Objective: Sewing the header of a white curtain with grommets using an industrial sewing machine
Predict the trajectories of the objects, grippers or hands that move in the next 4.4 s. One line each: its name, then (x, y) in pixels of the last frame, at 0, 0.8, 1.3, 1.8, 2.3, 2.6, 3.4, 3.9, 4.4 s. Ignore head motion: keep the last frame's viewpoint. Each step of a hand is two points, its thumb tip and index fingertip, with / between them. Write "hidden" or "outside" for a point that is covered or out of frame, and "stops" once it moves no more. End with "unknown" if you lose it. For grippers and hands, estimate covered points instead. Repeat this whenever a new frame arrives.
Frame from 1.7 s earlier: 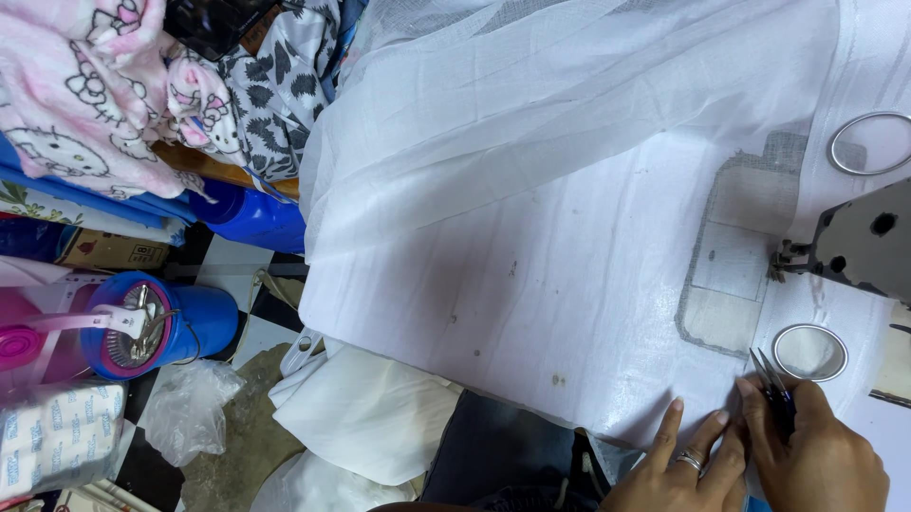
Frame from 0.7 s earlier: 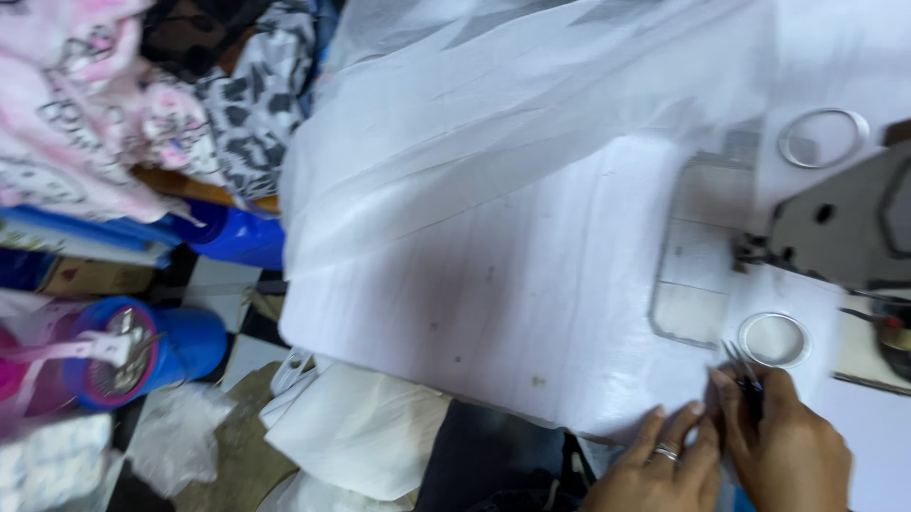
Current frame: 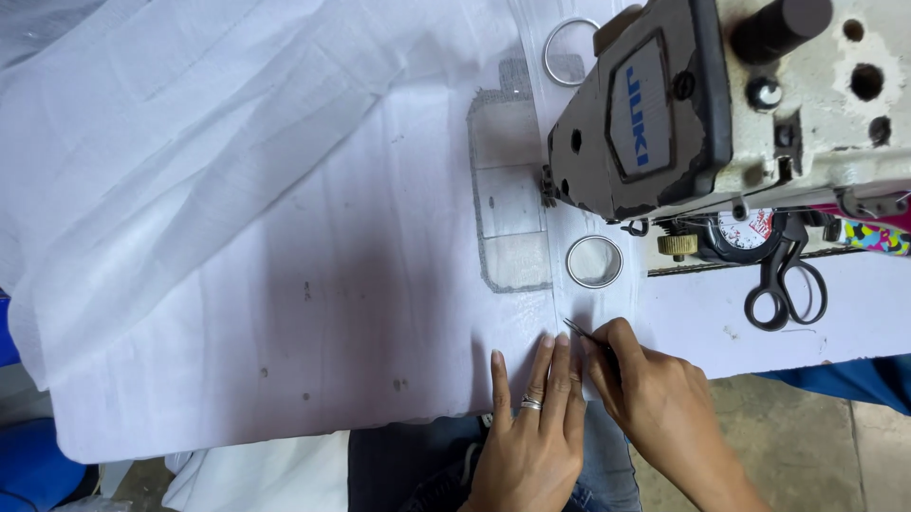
small thread snips: (592, 341) (586, 314) (599, 321) (584, 310) (610, 310) (590, 294) (585, 296) (633, 286) (591, 281)
sheer white curtain with grommets: (327, 178) (323, 190) (322, 196) (323, 199) stops
right hand: (586, 356)/(608, 349) (563, 324)/(583, 320) (580, 330)/(589, 320) (565, 318)/(581, 311) (583, 307)/(598, 301) (567, 295)/(583, 288) (564, 299)/(586, 298) (610, 288)/(629, 279) (555, 290)/(574, 275)

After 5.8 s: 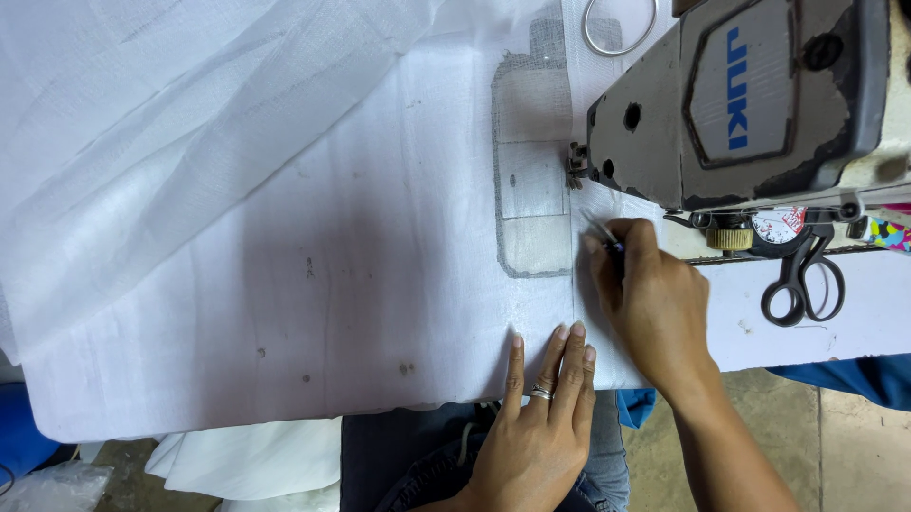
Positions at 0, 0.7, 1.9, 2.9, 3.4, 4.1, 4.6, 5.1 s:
small thread snips: (609, 243) (604, 260) (636, 237) (570, 321) (576, 379) (717, 371) (630, 287) (634, 258)
sheer white curtain with grommets: (325, 171) (316, 157) (366, 124) (334, 130) (323, 131) (339, 129) (336, 145) (320, 151)
left hand: (581, 390)/(591, 348) (588, 401)/(589, 363) (587, 422)/(585, 373) (177, 290)/(122, 243) (166, 318)/(160, 279) (469, 323)/(458, 253) (539, 281)/(569, 258) (534, 289)/(573, 259)
right hand: (595, 242)/(619, 234) (586, 266)/(596, 248) (583, 244)/(628, 241) (570, 318)/(571, 275) (573, 375)/(572, 326) (697, 356)/(703, 335) (600, 283)/(615, 263) (603, 261)/(608, 263)

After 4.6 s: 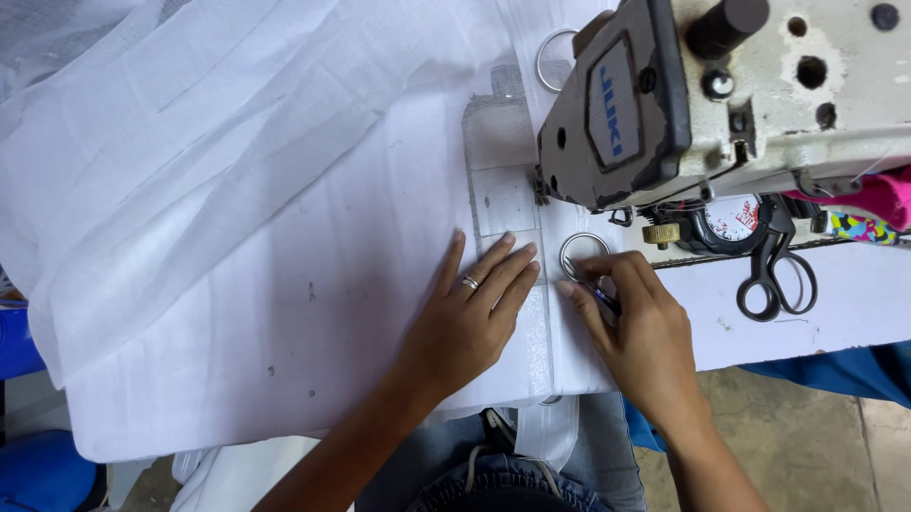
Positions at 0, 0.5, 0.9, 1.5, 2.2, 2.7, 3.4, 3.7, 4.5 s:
small thread snips: (598, 292) (600, 266) (600, 270) (591, 331) (616, 290) (596, 263) (599, 306) (580, 318) (571, 306)
sheer white curtain with grommets: (327, 185) (316, 192) (319, 189) (328, 185) (328, 194) (326, 195) (326, 207) stops
left hand: (512, 291)/(537, 268) (510, 299)/(542, 269) (513, 304)/(534, 257) (513, 314)/(540, 279) (526, 324)/(546, 299) (523, 323)/(549, 284) (531, 345)/(553, 315) (528, 342)/(552, 317) (531, 337)/(551, 320)
right hand: (569, 290)/(583, 271) (573, 270)/(578, 272) (572, 273)/(593, 279) (590, 319)/(575, 288) (590, 286)/(590, 266) (571, 283)/(574, 279) (583, 313)/(616, 291) (571, 312)/(585, 312) (562, 309)/(571, 305)

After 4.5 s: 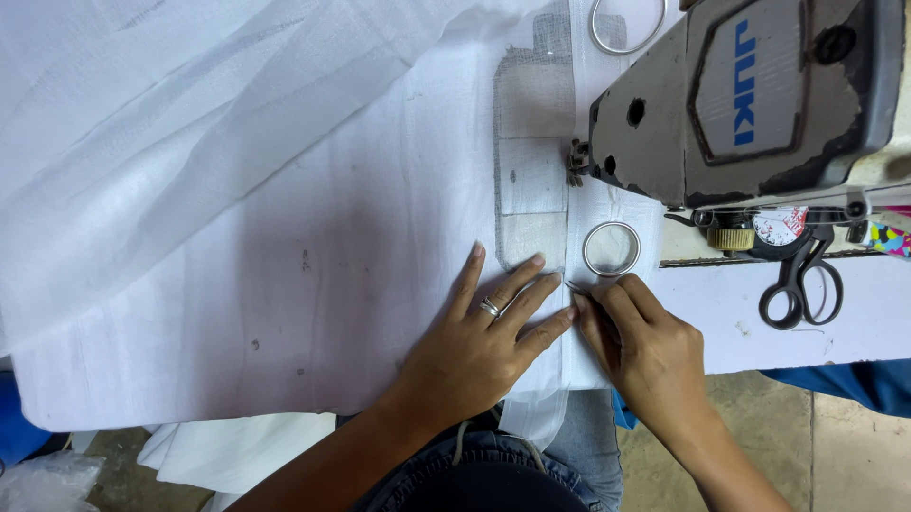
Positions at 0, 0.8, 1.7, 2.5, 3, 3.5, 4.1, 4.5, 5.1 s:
small thread snips: (591, 299) (605, 278) (621, 274) (616, 261) (625, 250) (647, 228) (629, 249) (622, 249) (631, 244)
sheer white curtain with grommets: (327, 168) (368, 130) (362, 122) (324, 150) (341, 134) (348, 144) (361, 138) (347, 139) (356, 139)
left hand: (547, 330)/(572, 314) (535, 331)/(558, 325) (527, 329)/(560, 319) (259, 316)/(164, 261) (256, 301)/(164, 252) (237, 300)/(134, 253) (306, 298)/(280, 264) (527, 288)/(564, 281) (519, 289)/(560, 278)
right hand: (581, 302)/(591, 298) (580, 268)/(607, 268) (577, 273)/(624, 289) (584, 288)/(614, 256) (588, 284)/(629, 286) (618, 264)/(654, 256) (594, 284)/(630, 276) (586, 288)/(574, 249) (604, 277)/(594, 245)

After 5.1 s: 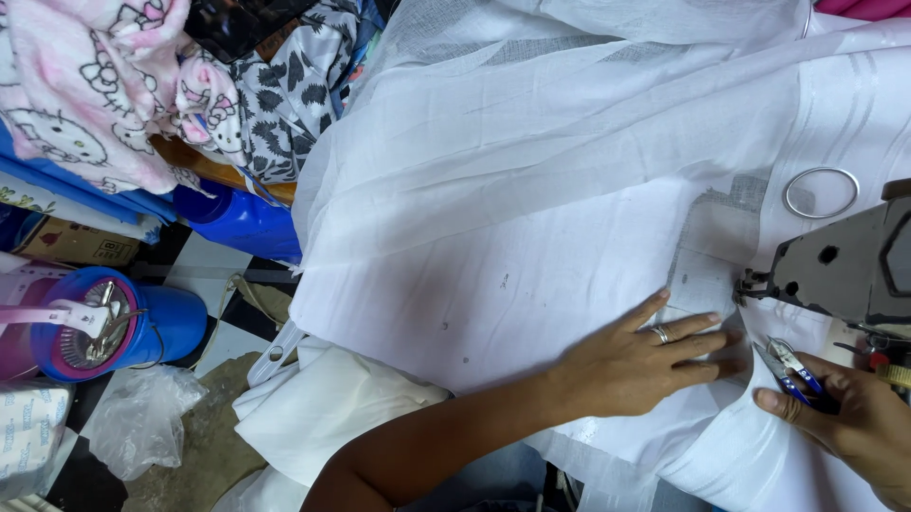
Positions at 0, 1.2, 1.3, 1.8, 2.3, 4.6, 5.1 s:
small thread snips: (793, 371) (720, 428) (717, 436) (712, 470) (711, 486) (700, 472) (754, 447)
left hand: (675, 366)/(720, 369) (395, 275)/(369, 245) (395, 257)/(371, 230) (378, 241)/(348, 267) (342, 234)/(352, 242) (762, 479)/(755, 444) (754, 414)/(787, 358)
right hand: (757, 391)/(750, 362) (716, 412)/(721, 373) (712, 418)/(715, 380) (720, 455)/(708, 414) (708, 489)/(701, 433) (698, 472)/(693, 434) (732, 499)/(710, 432)

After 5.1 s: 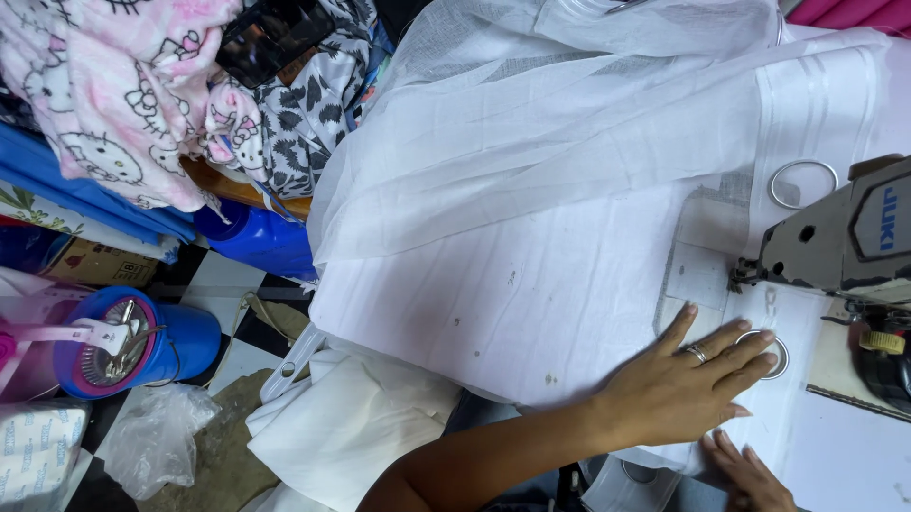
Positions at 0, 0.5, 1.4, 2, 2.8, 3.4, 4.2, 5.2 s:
small thread snips: (751, 447) (823, 402) (776, 398) hidden hidden hidden (737, 395) (726, 391)
sheer white curtain with grommets: (572, 210) (567, 214) (562, 210) (561, 209) (567, 220) (555, 207) stops
left hand: (747, 412)/(773, 356) (712, 406)/(729, 348) (387, 254)/(362, 225) (368, 247)/(351, 237) (678, 363)/(683, 297) (382, 259)/(372, 248) (682, 400)/(726, 362) (690, 398)/(731, 358)
right hand: (739, 506)/(714, 438) (797, 370)/(783, 345) (774, 373)/(760, 356) (743, 374)/(741, 328) (733, 379)/(742, 331) (737, 382)/(746, 334) (759, 403)/(765, 351) (757, 400)/(747, 343)

